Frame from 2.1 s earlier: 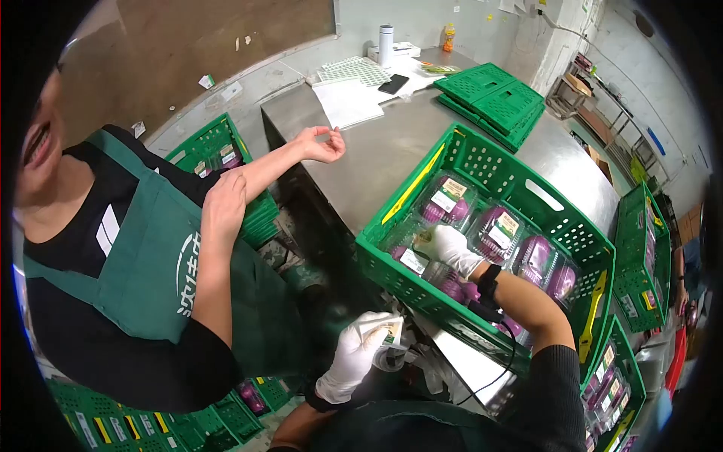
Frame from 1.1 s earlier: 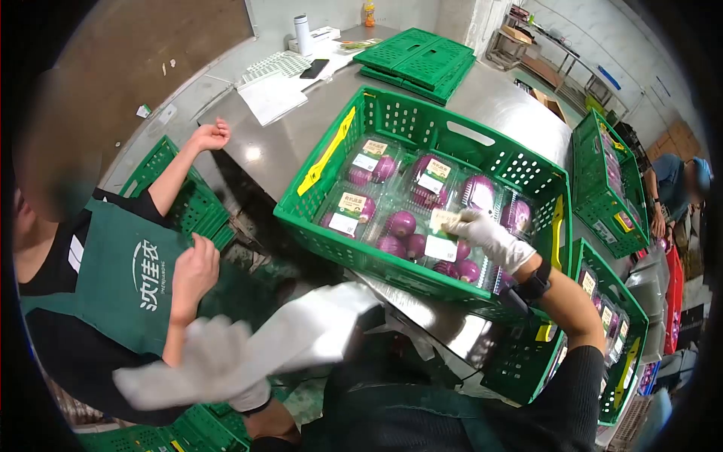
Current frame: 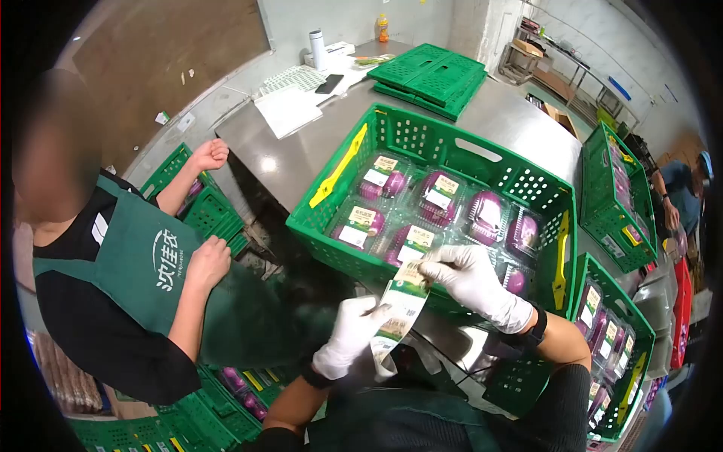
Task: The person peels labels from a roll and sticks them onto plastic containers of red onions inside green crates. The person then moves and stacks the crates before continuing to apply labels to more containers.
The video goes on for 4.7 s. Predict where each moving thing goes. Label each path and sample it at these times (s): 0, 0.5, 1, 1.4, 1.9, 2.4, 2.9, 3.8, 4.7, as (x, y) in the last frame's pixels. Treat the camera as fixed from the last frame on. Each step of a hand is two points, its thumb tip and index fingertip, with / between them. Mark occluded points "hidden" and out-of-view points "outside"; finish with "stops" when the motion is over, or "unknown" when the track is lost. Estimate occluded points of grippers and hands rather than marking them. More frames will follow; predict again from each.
strip of printed labels: (396, 314) (421, 336) (416, 313) (405, 304) (387, 311) (314, 325) (391, 302) (417, 308) (403, 304)
green and white label: (411, 277) (500, 213) (490, 216) stops
green and white label: hidden hidden hidden (419, 274) (503, 223) (473, 276) hidden hidden (476, 273)
green and white label: hidden hidden hidden hidden hidden hidden hidden (428, 279) (533, 231)
left hand: (387, 307)/(381, 310) (412, 328)/(423, 321) (411, 308)/(411, 301) (407, 289)/(397, 300) (388, 325)/(394, 306) (320, 335)/(316, 318) (386, 310)/(386, 281) (434, 309)/(417, 260) (397, 285)/(404, 274)
right hand: (427, 263)/(422, 262) (499, 200)/(504, 204) (489, 202)/(507, 200) (427, 273)/(424, 267) (510, 219)/(507, 222) (473, 268)/(482, 262) (405, 301)/(408, 263) (465, 255)/(461, 247) (531, 219)/(545, 221)

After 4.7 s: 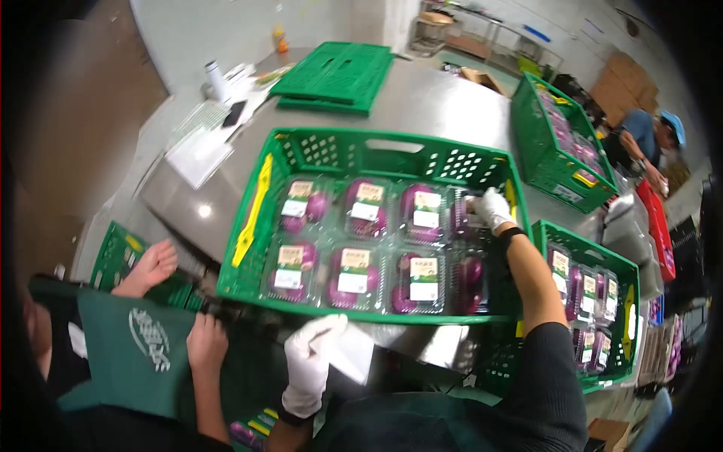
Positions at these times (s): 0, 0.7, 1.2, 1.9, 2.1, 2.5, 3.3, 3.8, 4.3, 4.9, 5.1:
strip of printed labels: (347, 350) (345, 426) (330, 412) (515, 423) (499, 402) (421, 398) (447, 409) outside (592, 425) (583, 435) outside
green and white label: hidden hidden hidden (531, 407) (539, 384) (487, 283) hidden hidden hidden hidden hidden
left hand: (335, 333)/(337, 320) outside/(327, 448) (341, 412)/(304, 398) (513, 413)/(506, 420) (487, 420)/(488, 396) (432, 396)/(442, 389) (453, 411)/(460, 406) outside (587, 431)/(586, 429) (584, 437)/(582, 436) outside
right hand: (471, 199)/(487, 196) (305, 365)/(295, 360) outside/(394, 442) (550, 397)/(553, 392) (550, 381)/(550, 375) (488, 278)/(490, 274) (503, 306)/(507, 299) outside/(570, 449) (594, 429)/(596, 425) (595, 430)/(593, 425) outside

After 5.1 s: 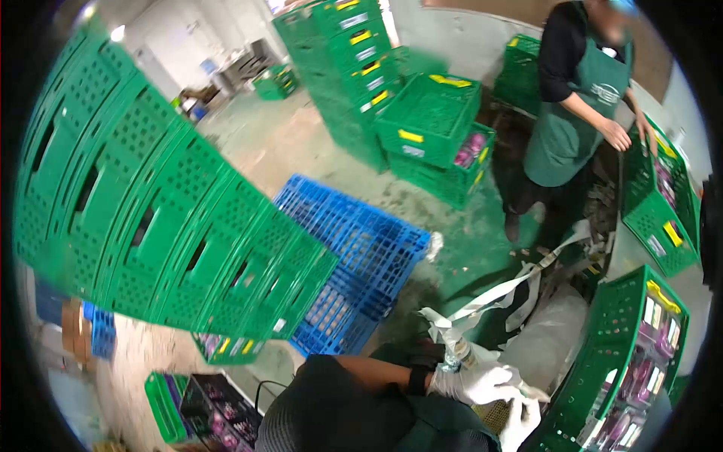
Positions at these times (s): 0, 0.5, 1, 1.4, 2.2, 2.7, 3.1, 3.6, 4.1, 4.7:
strip of printed labels: (522, 392) (384, 340) (353, 397) (314, 431) outside outside outside outside outside outside
left hand: (512, 393)/(511, 390) (374, 355)/(384, 353) (349, 404)/(363, 407) (320, 435)/(330, 441) outside outside outside outside outside outside
right hand: (506, 405)/(509, 397) (379, 355)/(377, 342) (352, 412)/(346, 400) (314, 447)/(305, 438) outside outside outside outside outside outside

